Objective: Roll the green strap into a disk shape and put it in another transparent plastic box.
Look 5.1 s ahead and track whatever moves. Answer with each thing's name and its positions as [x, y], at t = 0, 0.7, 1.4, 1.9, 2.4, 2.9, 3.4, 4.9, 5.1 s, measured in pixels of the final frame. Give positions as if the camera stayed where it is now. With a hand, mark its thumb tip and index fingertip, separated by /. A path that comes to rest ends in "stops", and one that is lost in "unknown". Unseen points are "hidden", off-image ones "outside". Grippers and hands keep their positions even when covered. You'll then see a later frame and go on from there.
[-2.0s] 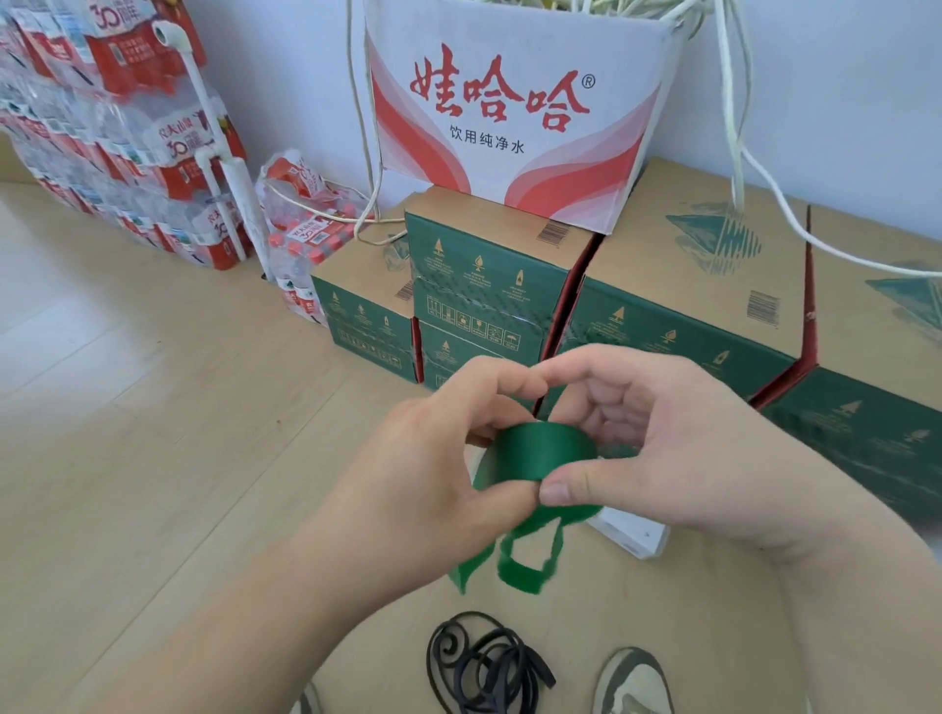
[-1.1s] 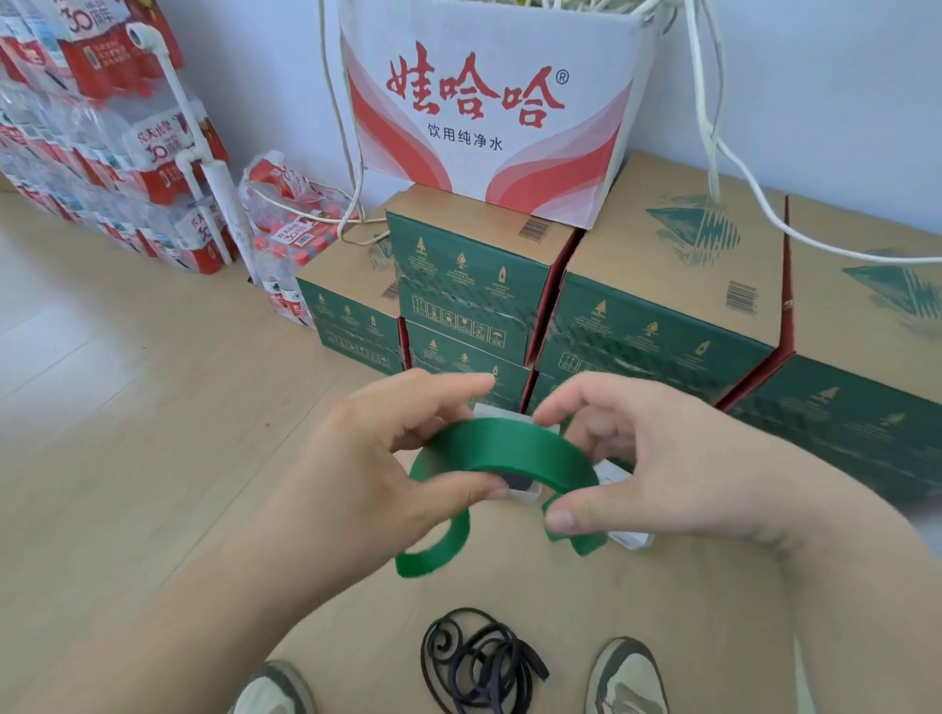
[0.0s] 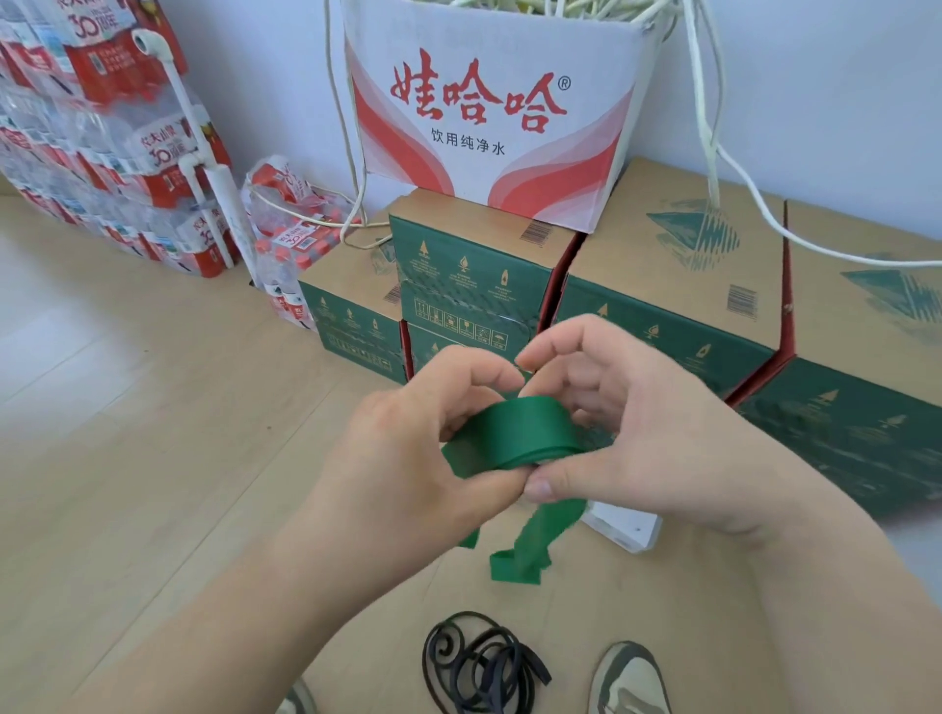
green strap: [515, 436] [504, 392] [511, 441] [508, 434] [491, 449] [492, 444] [495, 435] [546, 419] [533, 429]
left hand: [536, 474]/[517, 389] [523, 450]/[509, 350] [533, 471]/[517, 372] [504, 477]/[497, 436] [488, 476]/[494, 396] [463, 470]/[522, 404] [454, 473]/[495, 435] [419, 379]/[434, 348] [425, 378]/[457, 358]
right hand: [528, 494]/[525, 380] [558, 363]/[554, 337] [508, 491]/[517, 397] [518, 461]/[523, 397] [503, 480]/[532, 437] [509, 492]/[523, 424] [524, 464]/[528, 405] [558, 388]/[543, 423] [564, 387]/[599, 454]

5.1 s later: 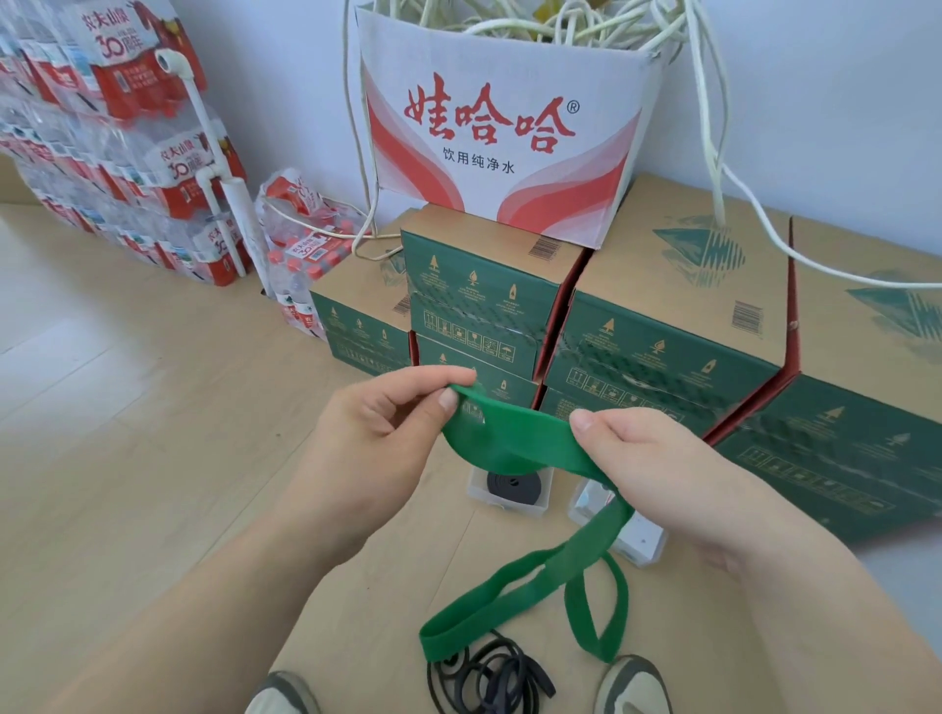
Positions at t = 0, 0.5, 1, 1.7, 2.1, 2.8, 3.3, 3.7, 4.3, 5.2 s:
green strap: [542, 445] [542, 451] [509, 462] [535, 451] [527, 428] [501, 397] [491, 390] [489, 394] [497, 401] [491, 416]
left hand: [438, 393]/[469, 375] [511, 475]/[495, 387] [502, 470]/[527, 386] [495, 434]/[514, 404] [503, 438]/[515, 402] [462, 403]/[461, 398] [460, 397]/[473, 363] [452, 390]/[453, 382] [495, 412]/[474, 424] [469, 418]/[488, 362]
right hand: [572, 404]/[606, 470] [580, 398]/[583, 445] [499, 478]/[515, 432] [528, 462]/[498, 428] [535, 441]/[531, 434] [510, 419]/[508, 427] [507, 412]/[505, 421] [499, 412]/[498, 429] [509, 405]/[505, 421] [496, 410]/[487, 415]

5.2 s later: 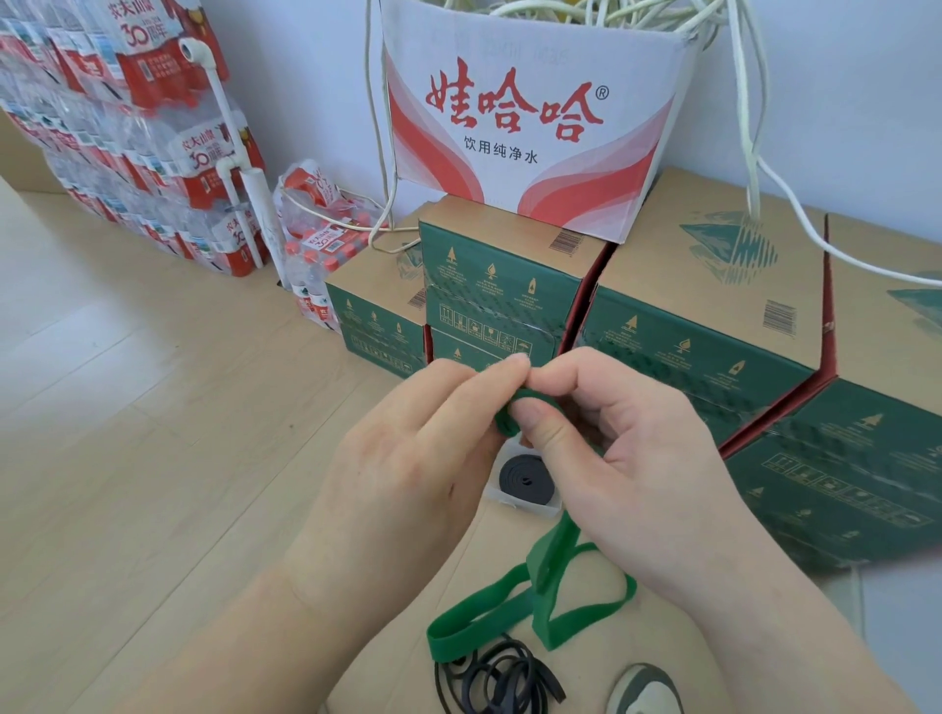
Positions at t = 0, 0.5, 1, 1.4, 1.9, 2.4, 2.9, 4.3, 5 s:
green strap: [514, 411] [503, 374] [523, 390] [521, 392] [498, 381] [511, 372] [513, 404] [503, 377] [523, 431]
left hand: [489, 413]/[512, 354] [473, 377]/[476, 351] [507, 405]/[499, 387] [511, 407]/[509, 376] [482, 386]/[460, 387] [485, 393]/[487, 384] [501, 410]/[473, 364] [506, 387]/[474, 348] [512, 459]/[531, 399]
right hand: [520, 405]/[510, 409] [511, 410]/[527, 341] [513, 405]/[509, 396] [518, 393]/[509, 407] [509, 395]/[526, 367] [517, 397]/[531, 393] [527, 410]/[522, 410] [546, 383]/[530, 362] [523, 445]/[511, 420]

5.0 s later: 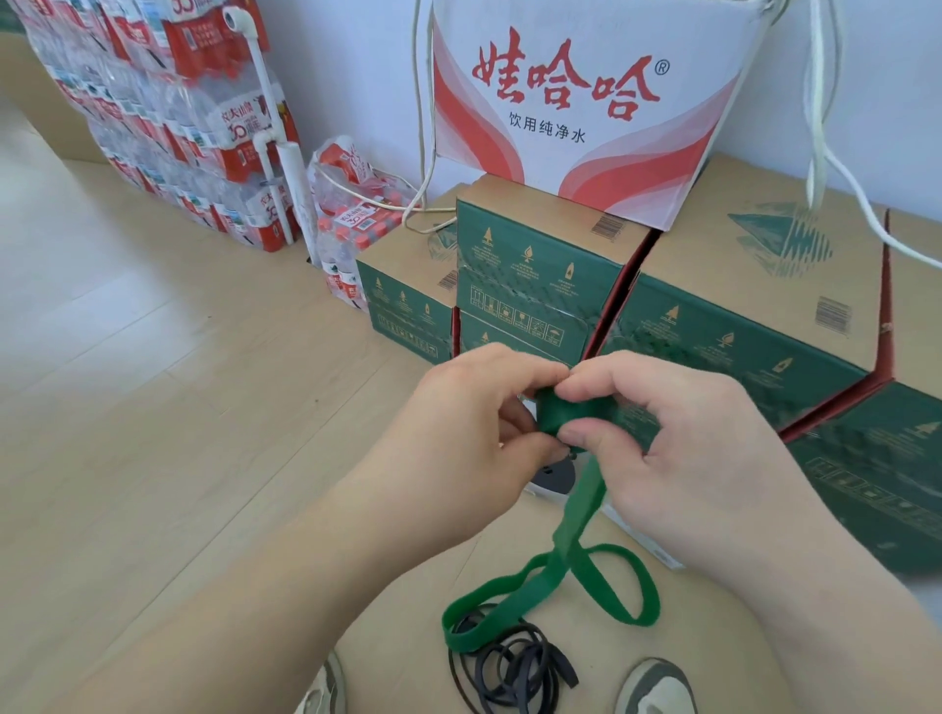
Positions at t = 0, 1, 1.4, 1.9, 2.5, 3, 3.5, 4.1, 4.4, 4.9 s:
green strap: [571, 412] [559, 417] [563, 386] [550, 436] [553, 420] [549, 461] [543, 427] [541, 401] [553, 421] [557, 415]
left hand: [556, 441]/[580, 380] [537, 447]/[549, 407] [561, 453]/[546, 385] [533, 448]/[546, 416] [555, 472]/[540, 413] [531, 468]/[521, 438] [536, 481]/[521, 423] [538, 448]/[523, 393] [544, 472]/[534, 408] [538, 450]/[537, 398]
right hand: [570, 426]/[561, 400] [544, 458]/[551, 399] [583, 440]/[564, 376] [560, 475]/[544, 436] [575, 448]/[556, 419] [529, 494]/[539, 444] [547, 478]/[563, 431] [543, 468]/[544, 406] [553, 481]/[577, 426] [548, 486]/[584, 406]

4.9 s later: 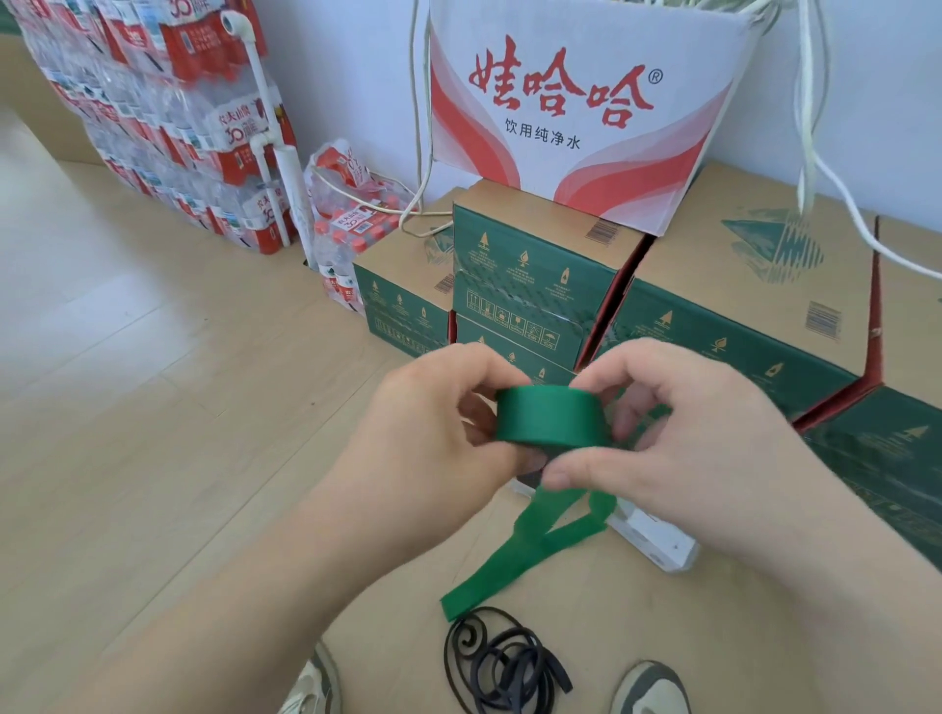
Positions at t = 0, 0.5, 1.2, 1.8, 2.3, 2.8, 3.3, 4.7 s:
green strap: [551, 420] [552, 433] [547, 423] [537, 424] [546, 436] [557, 407] [553, 448] [561, 439]
left hand: [533, 454]/[531, 403] [537, 463]/[556, 390] [538, 461]/[531, 369] [519, 447]/[529, 405] [529, 474]/[554, 391] [540, 440]/[519, 385] [531, 466]/[537, 430] [541, 467]/[549, 405]
right hand: [542, 490]/[577, 411] [543, 478]/[560, 436] [563, 464]/[569, 430] [556, 469]/[557, 390] [549, 474]/[567, 433] [579, 453]/[566, 387] [552, 474]/[541, 420] [563, 460]/[580, 430]

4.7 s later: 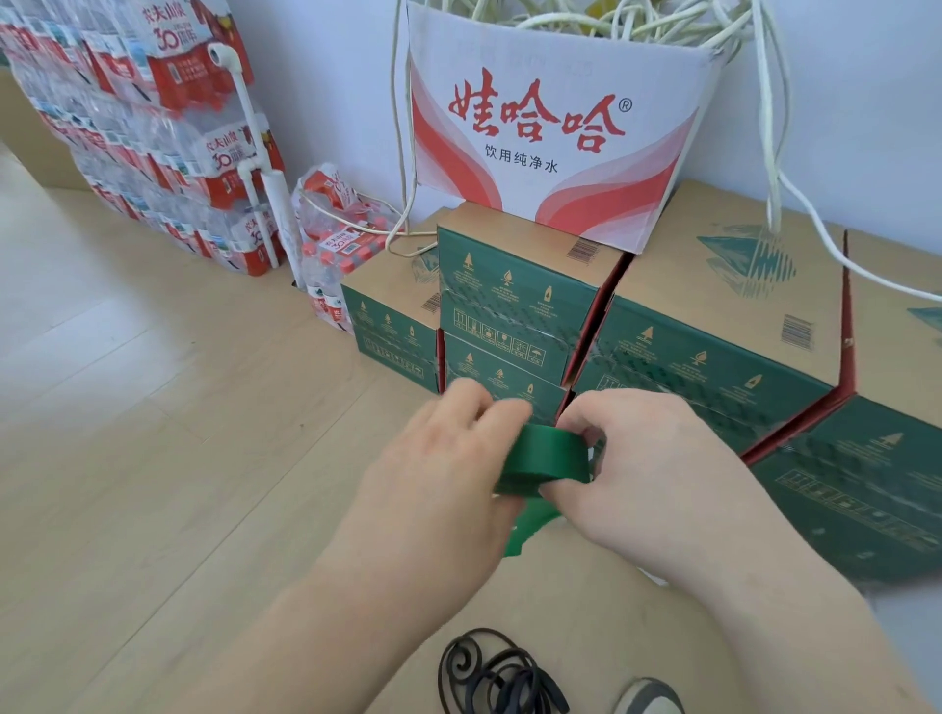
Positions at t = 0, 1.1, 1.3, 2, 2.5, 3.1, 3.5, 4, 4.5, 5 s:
green strap: [542, 459] [522, 452] [516, 435] [522, 440] [526, 441] [524, 466] [525, 463] [524, 462] [523, 453] [521, 445]
left hand: [523, 488]/[529, 426] [509, 466]/[513, 430] [480, 451]/[490, 413] [485, 456]/[487, 422] [486, 465]/[479, 402] [505, 487]/[507, 441] [503, 472]/[509, 433] [476, 481]/[485, 417] [495, 483]/[496, 443] [483, 476]/[487, 440]
right hand: [544, 480]/[560, 450] [536, 473]/[518, 400] [554, 453]/[541, 399] [539, 475]/[536, 398] [544, 456]/[562, 430] [547, 499]/[539, 440] [555, 459]/[538, 420] [548, 500]/[549, 449] [528, 475]/[538, 411] [540, 463]/[529, 389]

